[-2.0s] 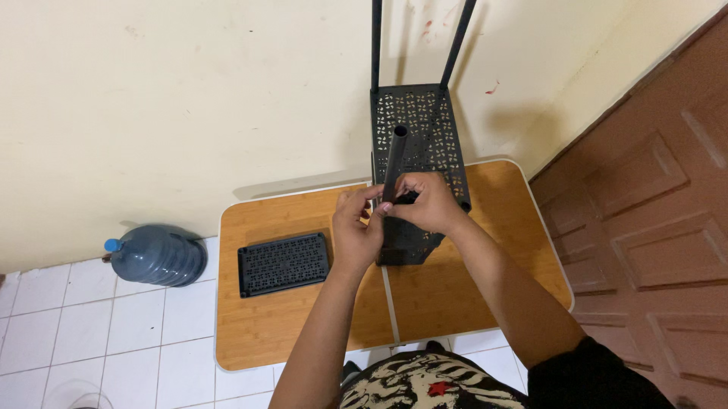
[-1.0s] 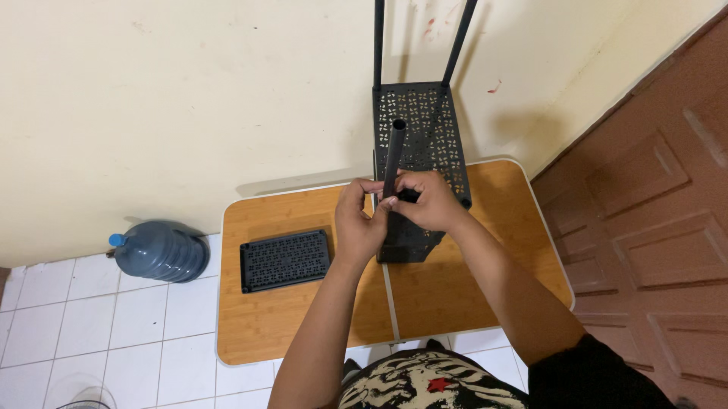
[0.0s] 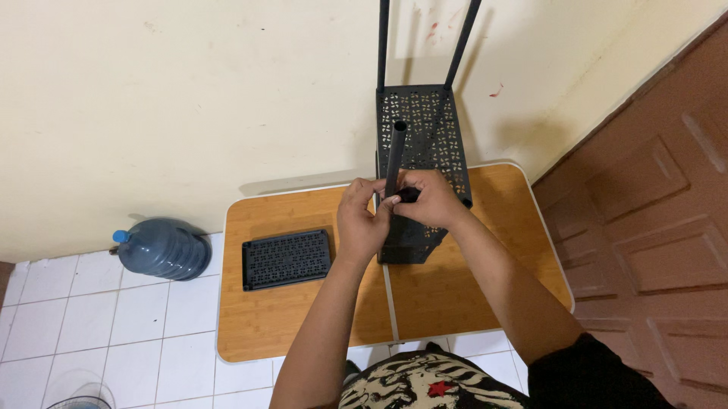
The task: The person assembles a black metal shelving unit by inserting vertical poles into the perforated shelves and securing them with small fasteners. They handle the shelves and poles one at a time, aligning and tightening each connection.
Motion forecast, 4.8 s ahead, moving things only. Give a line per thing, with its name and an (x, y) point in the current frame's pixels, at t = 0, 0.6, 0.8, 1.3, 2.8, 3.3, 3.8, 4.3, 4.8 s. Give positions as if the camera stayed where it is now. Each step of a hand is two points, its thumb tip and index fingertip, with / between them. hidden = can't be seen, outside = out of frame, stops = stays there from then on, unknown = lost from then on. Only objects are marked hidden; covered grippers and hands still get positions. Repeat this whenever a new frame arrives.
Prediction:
black tube pole: (395, 161) (396, 161) (398, 161) (400, 160) (351, 176) (363, 169) (371, 166) (342, 169) (310, 173)
left hand: (397, 198)/(392, 183) (398, 199)/(390, 182) (400, 198)/(390, 183) (396, 197)/(397, 176) (382, 177)/(376, 167) (324, 174)/(312, 164) (306, 184)/(310, 171) (267, 186)/(265, 188) (236, 198)/(232, 201)
right hand: (388, 206)/(385, 193) (389, 203)/(385, 191) (389, 202)/(385, 193) (388, 203)/(385, 193) (402, 188)/(394, 173) (422, 166)/(417, 157) (431, 157)/(423, 148) (411, 157)/(417, 147) (376, 155)/(383, 152)

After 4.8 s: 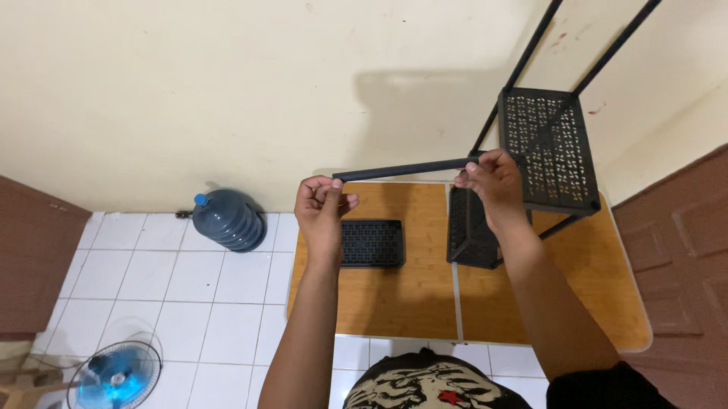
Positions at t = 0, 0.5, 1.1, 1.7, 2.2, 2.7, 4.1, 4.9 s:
black tube pole: (406, 169) (368, 172) (373, 158) (385, 161) (378, 157) (384, 159) (402, 191) (412, 218)
left hand: (336, 180)/(332, 182) (312, 198)/(307, 200) (320, 176)/(318, 179) (330, 182)/(323, 174) (330, 180)/(329, 170) (337, 184)/(335, 172) (351, 206)/(348, 198) (364, 226)/(360, 223)
right hand: (471, 163)/(478, 162) (440, 156)/(442, 160) (455, 171)/(453, 176) (459, 181)/(459, 177) (451, 187)/(448, 181) (455, 192)/(453, 182) (453, 216)/(458, 206) (453, 235)/(461, 232)

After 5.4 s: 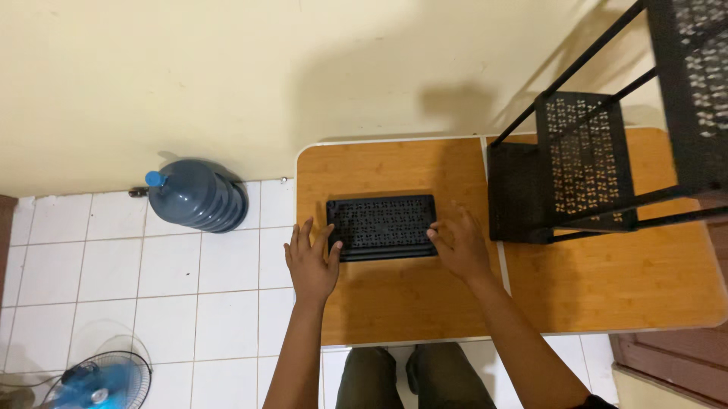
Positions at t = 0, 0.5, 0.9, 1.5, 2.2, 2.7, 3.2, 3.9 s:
black perforated shelving unit: (603, 153) (603, 153) (603, 153) (501, 156) (482, 194) (473, 200) (467, 195) (471, 214)
left hand: (340, 243)/(330, 226) (351, 255)/(342, 235) (351, 255)/(341, 235) (378, 237)/(371, 216) (412, 206)/(429, 169) (429, 229)/(452, 191) (457, 262)/(479, 229) (421, 226)/(431, 191)
right hand: (429, 233)/(435, 225) (444, 230)/(449, 218) (475, 186)/(486, 173) (465, 197)/(481, 160) (454, 239)/(453, 202) (489, 225)/(499, 168) (470, 163)/(509, 134) (475, 172)/(505, 128)

